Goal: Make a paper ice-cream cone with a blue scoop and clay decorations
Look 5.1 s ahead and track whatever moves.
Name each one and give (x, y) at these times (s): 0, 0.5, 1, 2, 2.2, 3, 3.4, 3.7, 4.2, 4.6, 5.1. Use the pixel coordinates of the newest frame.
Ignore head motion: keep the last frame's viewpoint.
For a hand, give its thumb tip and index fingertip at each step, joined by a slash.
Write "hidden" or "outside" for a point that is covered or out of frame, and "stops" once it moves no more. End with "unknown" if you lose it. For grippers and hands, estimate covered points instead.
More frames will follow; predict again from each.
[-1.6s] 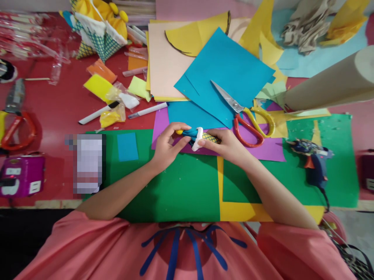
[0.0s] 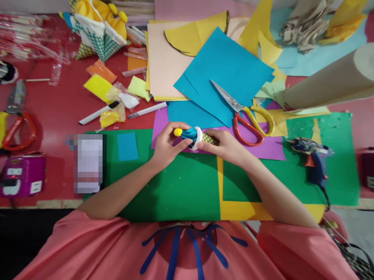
right hand: (193, 144)/(198, 143) (194, 144)/(198, 143) (192, 144)/(201, 145) (196, 146)/(199, 146) (195, 146)/(198, 145) (193, 143)/(202, 148) (199, 137)/(198, 144) (199, 138)/(198, 141) (194, 142)/(198, 143) stops

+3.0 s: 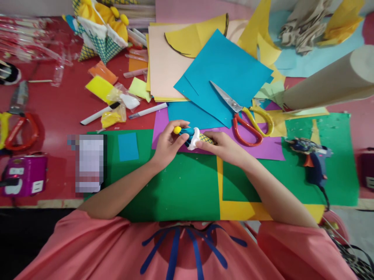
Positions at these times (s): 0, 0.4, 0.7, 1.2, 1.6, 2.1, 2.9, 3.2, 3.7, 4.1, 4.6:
right hand: (193, 143)/(202, 148) (199, 137)/(198, 145) (199, 138)/(198, 141) (194, 142)/(198, 143) (194, 143)/(199, 143) (195, 142)/(200, 144) (193, 144)/(201, 146) (194, 144)/(201, 146) (195, 140)/(199, 145) (193, 142)/(200, 146) (192, 144)/(203, 147)

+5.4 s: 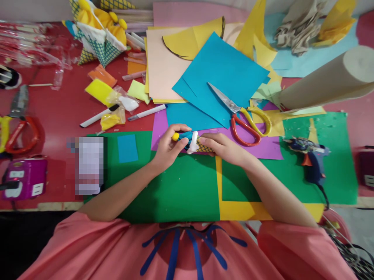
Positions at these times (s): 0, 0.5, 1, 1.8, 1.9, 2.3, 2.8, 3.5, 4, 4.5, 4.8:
left hand: (189, 141)/(188, 130) (190, 143)/(190, 133) (191, 146)/(195, 136) (191, 146)/(195, 136) (192, 146)/(194, 136) (191, 144)/(194, 134) (190, 142)/(187, 124) (189, 140)/(188, 131) (190, 142)/(190, 132) (193, 147)/(196, 133) (192, 146)/(195, 134)
right hand: (197, 139)/(200, 150) (193, 141)/(198, 151) (191, 145)/(198, 151) (192, 144)/(198, 152) (192, 143)/(199, 152) (194, 143)/(200, 151) (196, 142)/(197, 148) (196, 135)/(201, 146) (194, 140)/(203, 149) (192, 144)/(206, 150) (191, 144)/(204, 150)

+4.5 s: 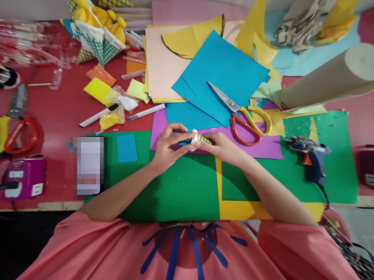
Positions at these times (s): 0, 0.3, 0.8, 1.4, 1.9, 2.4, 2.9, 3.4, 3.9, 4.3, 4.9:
left hand: (193, 146)/(196, 133) (192, 146)/(195, 133) (193, 147)/(195, 134) (191, 147)/(194, 131) (191, 144)/(193, 132) (191, 142)/(193, 132) (189, 139)/(190, 128) (181, 132)/(184, 123) (186, 134)/(185, 130) (189, 138)/(187, 134) (189, 139)/(187, 135)
right hand: (192, 143)/(206, 150) (191, 143)/(204, 150) (191, 141)/(205, 150) (190, 143)/(205, 150) (190, 144)/(204, 151) (193, 143)/(205, 150) (195, 142)/(198, 148) (194, 143)/(196, 143) (192, 143)/(196, 146) (190, 143)/(202, 148) (192, 142)/(202, 149)

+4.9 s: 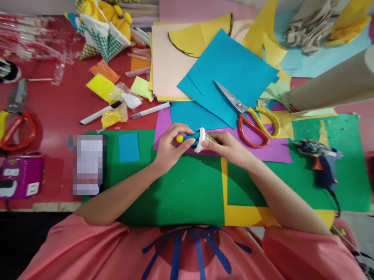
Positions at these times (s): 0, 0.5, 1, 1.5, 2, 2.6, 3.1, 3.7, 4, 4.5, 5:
left hand: (195, 140)/(192, 135) (195, 140)/(193, 135) (197, 141)/(192, 136) (196, 140)/(192, 135) (194, 135)/(190, 125) (196, 143)/(195, 132) (199, 147)/(195, 133) (199, 146)/(195, 133) (199, 143)/(193, 131) (193, 136)/(191, 127) (196, 142)/(194, 136)
right hand: (198, 142)/(208, 150) (197, 142)/(207, 150) (196, 144)/(206, 150) (199, 144)/(202, 150) (205, 140)/(203, 136) (199, 143)/(212, 146) (197, 145)/(204, 145) (198, 144)/(204, 144) (200, 142)/(207, 145) (207, 137)/(209, 142) (197, 150)/(208, 148)

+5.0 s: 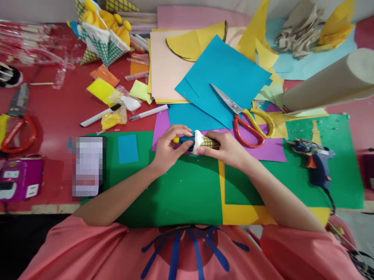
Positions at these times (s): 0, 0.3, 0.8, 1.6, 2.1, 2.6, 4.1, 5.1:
paper ice-cream cone with blue scoop: (198, 142) (199, 141) (199, 141) (197, 141) (192, 135) (193, 131) (192, 136) (191, 137)
left hand: (193, 142)/(191, 136) (194, 143)/(192, 138) (194, 144)/(193, 140) (192, 142)/(191, 138) (184, 131)/(184, 128) (184, 138)/(187, 126) (188, 140)/(187, 135) (188, 144)/(180, 112)
right hand: (194, 150)/(205, 149) (194, 150)/(207, 149) (195, 149)/(206, 149) (197, 145)/(203, 147) (201, 139)/(206, 147) (202, 141)/(209, 144) (202, 143)/(205, 146) (201, 144)/(202, 144)

